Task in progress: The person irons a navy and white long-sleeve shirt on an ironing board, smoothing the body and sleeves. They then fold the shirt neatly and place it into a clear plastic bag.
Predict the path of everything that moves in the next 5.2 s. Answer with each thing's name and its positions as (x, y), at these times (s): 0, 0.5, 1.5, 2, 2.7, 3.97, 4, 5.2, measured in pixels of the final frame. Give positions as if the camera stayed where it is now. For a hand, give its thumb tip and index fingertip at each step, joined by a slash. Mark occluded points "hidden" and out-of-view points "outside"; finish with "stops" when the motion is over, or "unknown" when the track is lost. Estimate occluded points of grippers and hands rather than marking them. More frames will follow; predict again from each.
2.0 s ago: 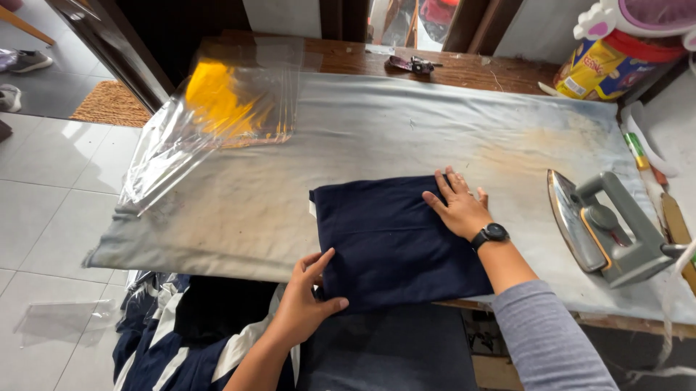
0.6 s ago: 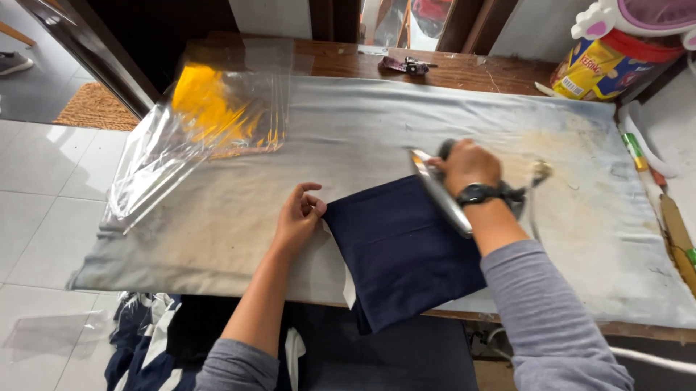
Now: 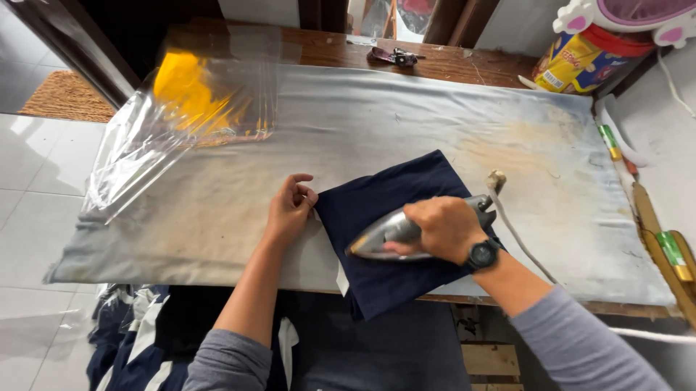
navy and white shirt: (397, 228) (397, 228) (415, 226) (408, 69) (404, 173) (409, 189) stops
gray electric iron: (413, 234) (457, 209) (542, 201) (542, 201) (542, 201) (398, 165) (398, 166) (567, 199)
left hand: (314, 195)/(311, 181) (316, 197)/(311, 177) (312, 196)/(309, 179) (308, 197)/(307, 180) (346, 213)/(337, 199) (346, 239)/(341, 221) (346, 239)/(340, 221) (347, 237)/(347, 230)
right hand: (388, 249)/(412, 220) (417, 199)/(463, 187) (447, 179)/(443, 174) (440, 73)/(448, 55) (452, 221)/(464, 228) (373, 146)/(404, 142) (374, 142)/(404, 140) (542, 164)/(584, 175)

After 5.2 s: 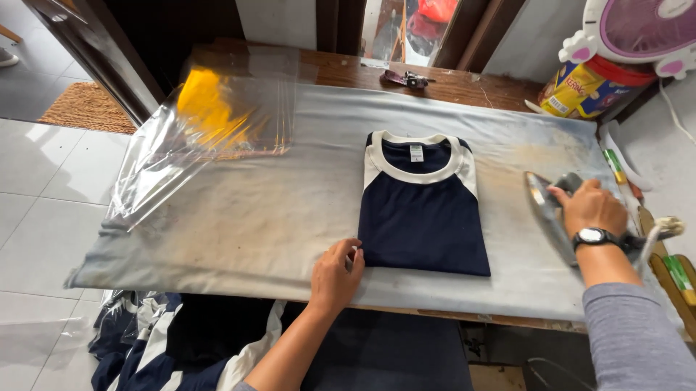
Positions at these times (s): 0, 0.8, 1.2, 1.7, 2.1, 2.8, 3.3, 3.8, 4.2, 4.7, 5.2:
gray electric iron: (574, 220) (589, 225) stops
clear plastic bag: (174, 163) (174, 163) (174, 156) (306, 246) (342, 258) (366, 260) (351, 279) (354, 280) (349, 271) (324, 286) (293, 260)
left hand: (359, 252)/(359, 245) (352, 257)/(354, 243) (159, 215)/(158, 207) (362, 308)/(368, 294) (342, 338)/(346, 316) (377, 324)/(406, 311) (388, 347)/(404, 322) (370, 346)/(387, 346) (360, 347)/(375, 321) (318, 345)/(309, 316) (283, 338)/(275, 314)
right hand: (549, 186)/(590, 198) (379, 233)/(395, 199) (380, 233)/(393, 198) (385, 246)/(390, 228) (388, 259)/(393, 232) (436, 241)/(420, 222) (432, 313)/(444, 285) (432, 309)/(436, 300) (425, 312)/(428, 296) (492, 209)/(460, 197) (463, 198)/(444, 204)

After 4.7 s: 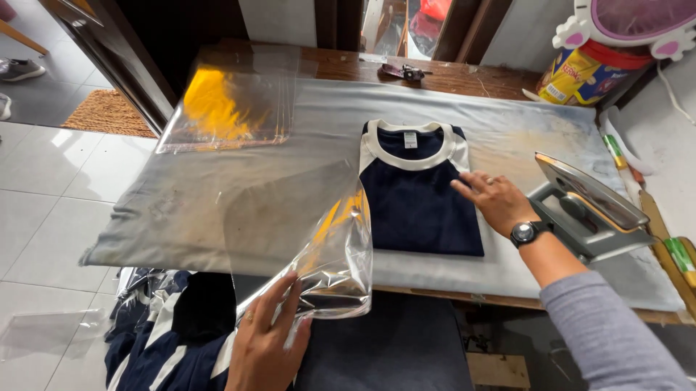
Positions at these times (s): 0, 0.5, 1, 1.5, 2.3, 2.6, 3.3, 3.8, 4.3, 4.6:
navy and white shirt: (419, 187) (415, 188) (387, 183) (423, 181) (439, 323) (422, 330) (496, 268) (412, 258) (414, 242) (414, 241)
clear plastic bag: (302, 239) (277, 220) (264, 214) (276, 230) (364, 241) (387, 229) (498, 234) (408, 231) stops
left hand: (308, 312)/(298, 283) (274, 305)/(266, 282) (265, 301)/(261, 276) (337, 315)/(307, 269) (348, 291)/(388, 244) (433, 317)/(462, 281) (431, 345)/(456, 338) (413, 308)/(381, 266) (370, 288)/(361, 269) (371, 295)/(363, 269)
right hand: (486, 193)/(454, 182) (457, 185)/(440, 191) (384, 184)/(388, 189) (422, 184)/(425, 187) (469, 352)/(462, 333) (434, 333)/(430, 329) (500, 245)/(494, 225) (393, 209)/(394, 202) (379, 243)/(407, 205) (361, 269)/(388, 220)

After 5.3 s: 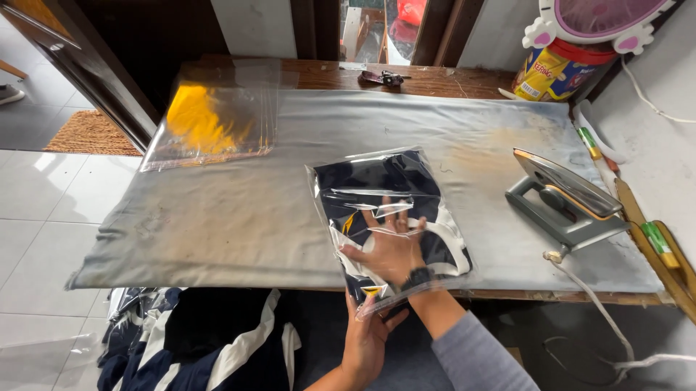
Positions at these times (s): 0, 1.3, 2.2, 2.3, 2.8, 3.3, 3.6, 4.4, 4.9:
navy and white shirt: (387, 223) (383, 214) (387, 222) (386, 232) (380, 235) (379, 238) (382, 236) (382, 254) (446, 148)
clear plastic bag: (386, 226) (386, 225) (389, 229) (389, 237) (386, 245) (386, 250) (388, 249) (391, 265) (461, 159)
left hand: (373, 299)/(355, 268) (345, 310)/(353, 308) (355, 317)/(365, 310) (354, 338)/(367, 328) (380, 343)/(379, 337) (371, 348)/(375, 345) (362, 346)/(368, 346) (375, 385)/(381, 383) (355, 375)/(362, 370)
right hand: (340, 248)/(363, 206) (462, 281)/(486, 288) (412, 295)/(379, 298) (415, 300)/(383, 294) (404, 334)/(408, 305) (378, 296)/(390, 255) (404, 361)/(400, 352) (420, 308)/(428, 299) (453, 170)/(445, 146)

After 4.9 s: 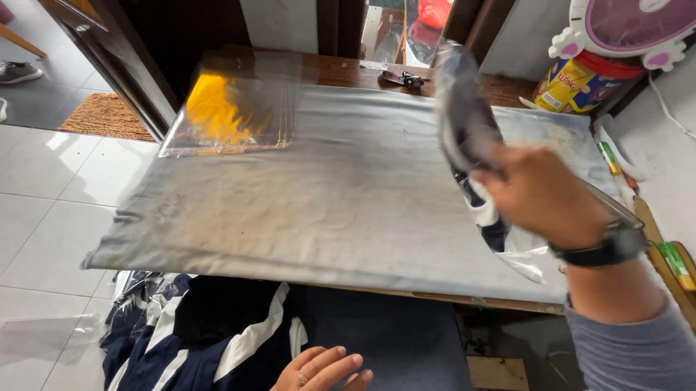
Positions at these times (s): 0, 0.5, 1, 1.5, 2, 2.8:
navy and white shirt: (478, 157) (416, 203) stops
clear plastic bag: (484, 168) (404, 211) (405, 214) (403, 221) stops
left hand: (363, 377)/(371, 373) (355, 308)/(369, 283) (349, 297)/(364, 285) (345, 293)/(350, 289) (336, 272)/(335, 277) (339, 269)/(334, 268)
right hand: (476, 179)/(469, 154) (426, 295)/(419, 256) (459, 294)/(452, 273) (480, 304)/(466, 300) (474, 277)/(468, 285) (403, 304)/(386, 286)

